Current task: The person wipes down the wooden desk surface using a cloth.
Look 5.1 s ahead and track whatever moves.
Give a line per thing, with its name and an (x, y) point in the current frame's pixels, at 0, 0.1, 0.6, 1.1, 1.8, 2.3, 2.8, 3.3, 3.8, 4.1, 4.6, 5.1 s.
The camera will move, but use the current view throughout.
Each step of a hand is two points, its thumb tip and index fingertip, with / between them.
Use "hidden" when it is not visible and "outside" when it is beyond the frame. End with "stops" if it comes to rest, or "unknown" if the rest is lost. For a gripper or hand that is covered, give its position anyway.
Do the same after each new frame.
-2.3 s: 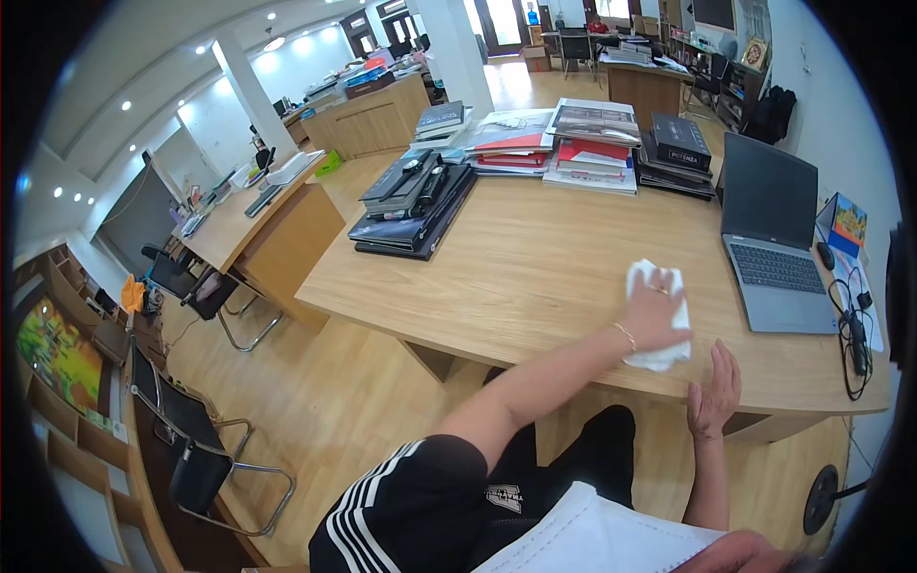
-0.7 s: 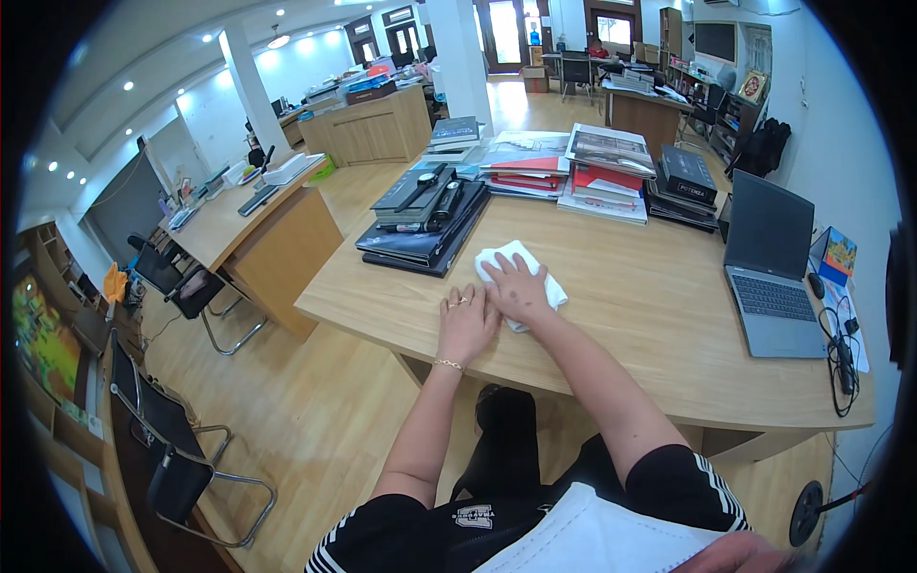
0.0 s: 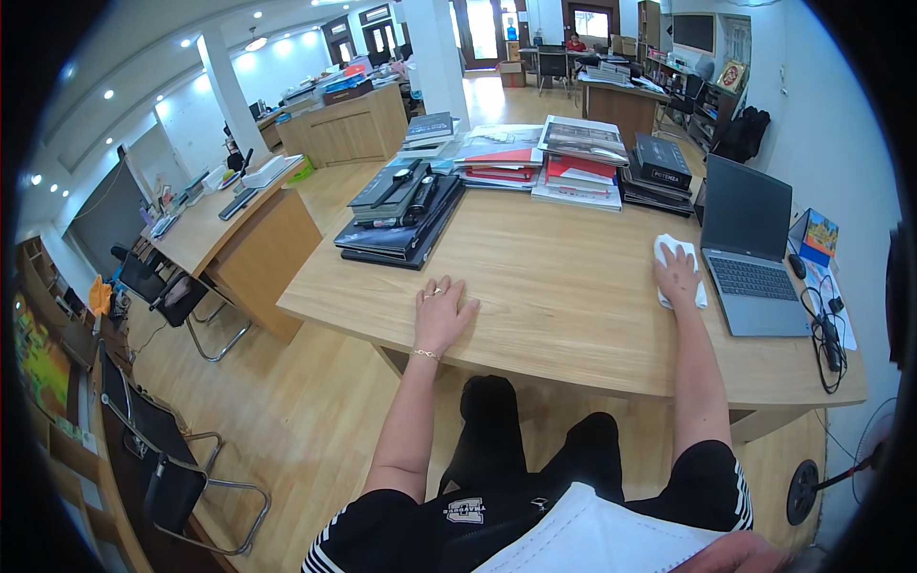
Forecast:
white cleaning cloth: (679, 272) (681, 275) (568, 282) (553, 326) (749, 379) (750, 380) (747, 382) (749, 381) (748, 382) (748, 382) (748, 383) hidden
left hand: (476, 304)/(459, 282) (476, 303)/(461, 282) (476, 301)/(459, 279) (482, 311)/(461, 284) (484, 310)/(464, 285) (559, 370)/(567, 336) (509, 509)/(581, 491) (464, 486)/(485, 445) (571, 550)/(643, 503) outside/(582, 535) (538, 564)/(584, 513) outside/(605, 554)
right hand: (655, 264)/(662, 245) (659, 268)/(666, 248) (539, 285)/(542, 258) (530, 340)/(517, 310) (733, 376)/(741, 349) stops

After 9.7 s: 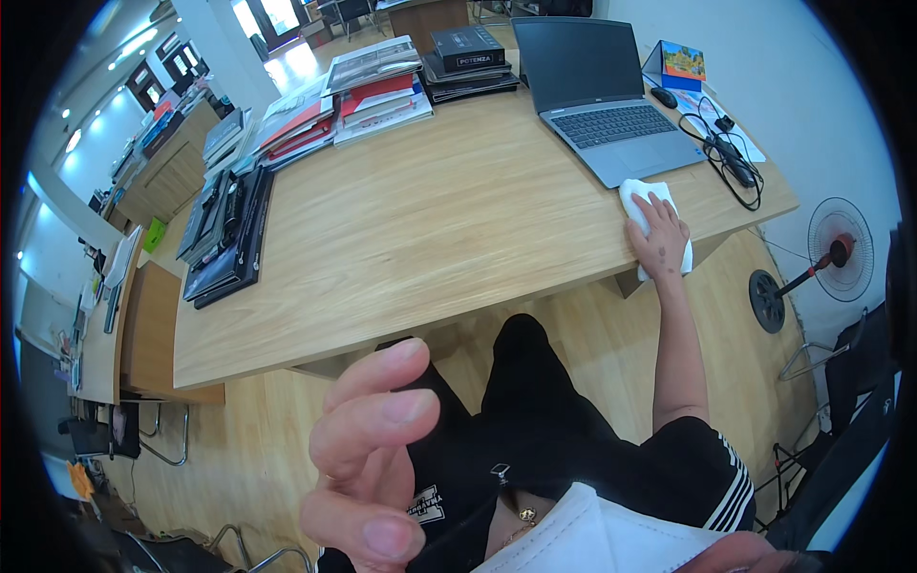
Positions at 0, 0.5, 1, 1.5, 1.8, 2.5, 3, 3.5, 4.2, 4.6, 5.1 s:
white cleaning cloth: (656, 226) (655, 224) (654, 221) (618, 236) (517, 249) (497, 221) (505, 179) (359, 287) (543, 147) (418, 167) (315, 271)
left hand: outside/(346, 526) outside/(344, 554) outside/(265, 528) (306, 285)/(271, 274) (321, 284)/(285, 272) (324, 289)/(289, 278) (321, 288)/(289, 276) (307, 295)/(285, 281) (301, 298)/(284, 288) (300, 296)/(283, 286) (284, 293)/(266, 286)

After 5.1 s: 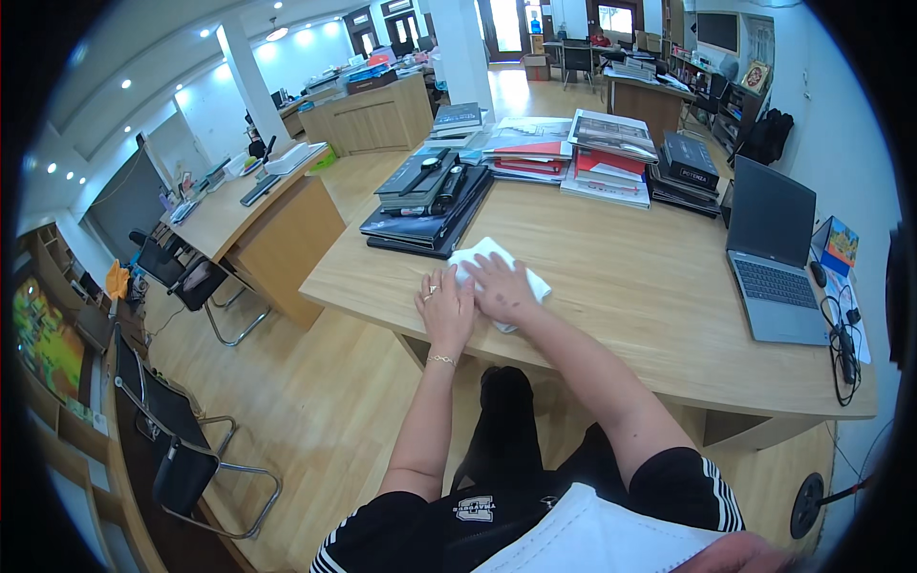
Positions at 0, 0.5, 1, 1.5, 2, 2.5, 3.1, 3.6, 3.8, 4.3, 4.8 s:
white cleaning cloth: (499, 281) (694, 280) (615, 309) (695, 357) (801, 397) (786, 400) (671, 354) (565, 328) (637, 298) (667, 286) (535, 308)
left hand: (469, 282)/(452, 266) (480, 283)/(459, 271) (486, 291)/(462, 276) (485, 295)/(461, 278) (478, 296)/(456, 277) (478, 297)/(455, 278) (485, 295)/(461, 276) (487, 294)/(463, 277) (489, 295)/(464, 277) (491, 293)/(466, 275) (518, 315)/(506, 275)
right hand: (474, 288)/(471, 259) (673, 278)/(682, 255) (590, 316)/(595, 281) (674, 373)/(677, 334) (789, 392)/(800, 369) (775, 393)/(790, 372) (640, 363)/(650, 325) (540, 341)/(538, 303) (610, 306)/(611, 273) (629, 287)/(649, 257) (522, 340)/(516, 300)

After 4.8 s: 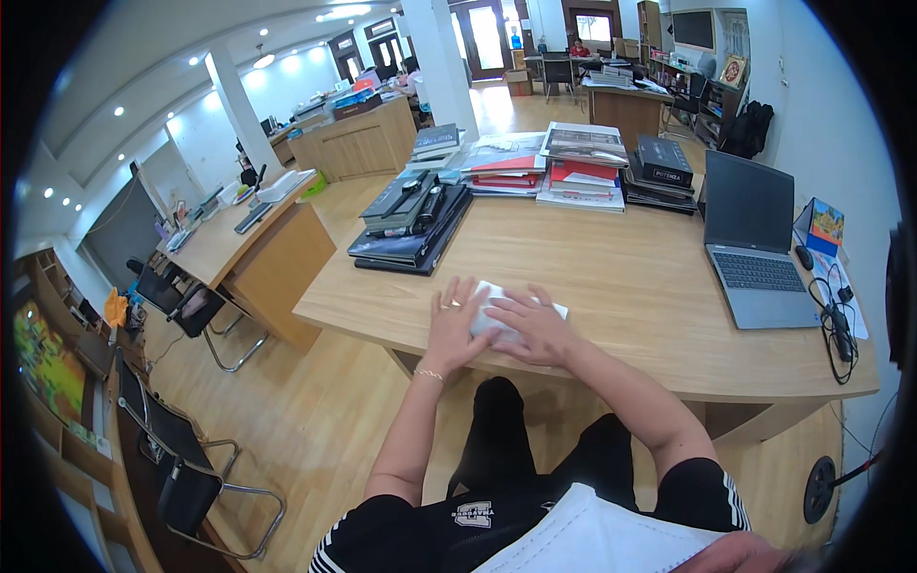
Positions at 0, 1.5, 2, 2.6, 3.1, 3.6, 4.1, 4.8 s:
white cleaning cloth: (513, 315) (625, 335) (457, 289) (687, 349) (504, 266) (589, 269) (679, 343) (403, 312)
left hand: (497, 324)/(484, 286) (641, 359)/(651, 333) (491, 296)/(484, 271) (706, 376)/(711, 352) (528, 274)/(527, 254) (616, 283)/(611, 259) (698, 377)/(706, 343) (424, 315)/(421, 297)
right hand: (503, 347)/(494, 309) (690, 368)/(698, 343) (708, 364)/(720, 339) (719, 363)/(739, 331) (715, 363)/(730, 336) stops

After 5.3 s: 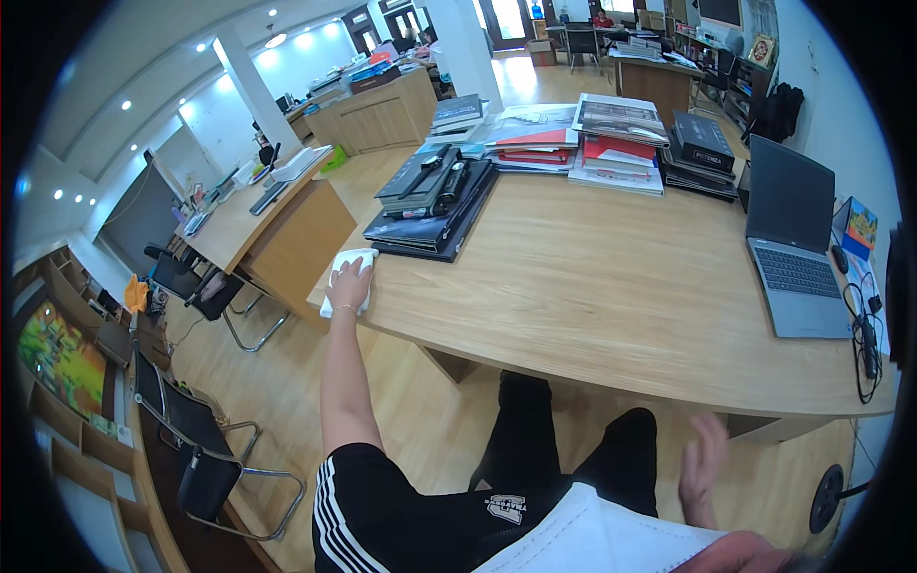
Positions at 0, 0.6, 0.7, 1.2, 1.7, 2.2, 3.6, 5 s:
white cleaning cloth: (348, 282) (345, 276) (344, 274) (343, 275) (345, 275) hidden (351, 275) (654, 328)
right hand: (694, 444)/(698, 426) (642, 523)/(640, 520) (639, 529)/(637, 526) (641, 536)/(637, 535) (638, 540)/(643, 540) (642, 547)/(646, 545) (641, 542)/(643, 539) (754, 385)/(759, 367)

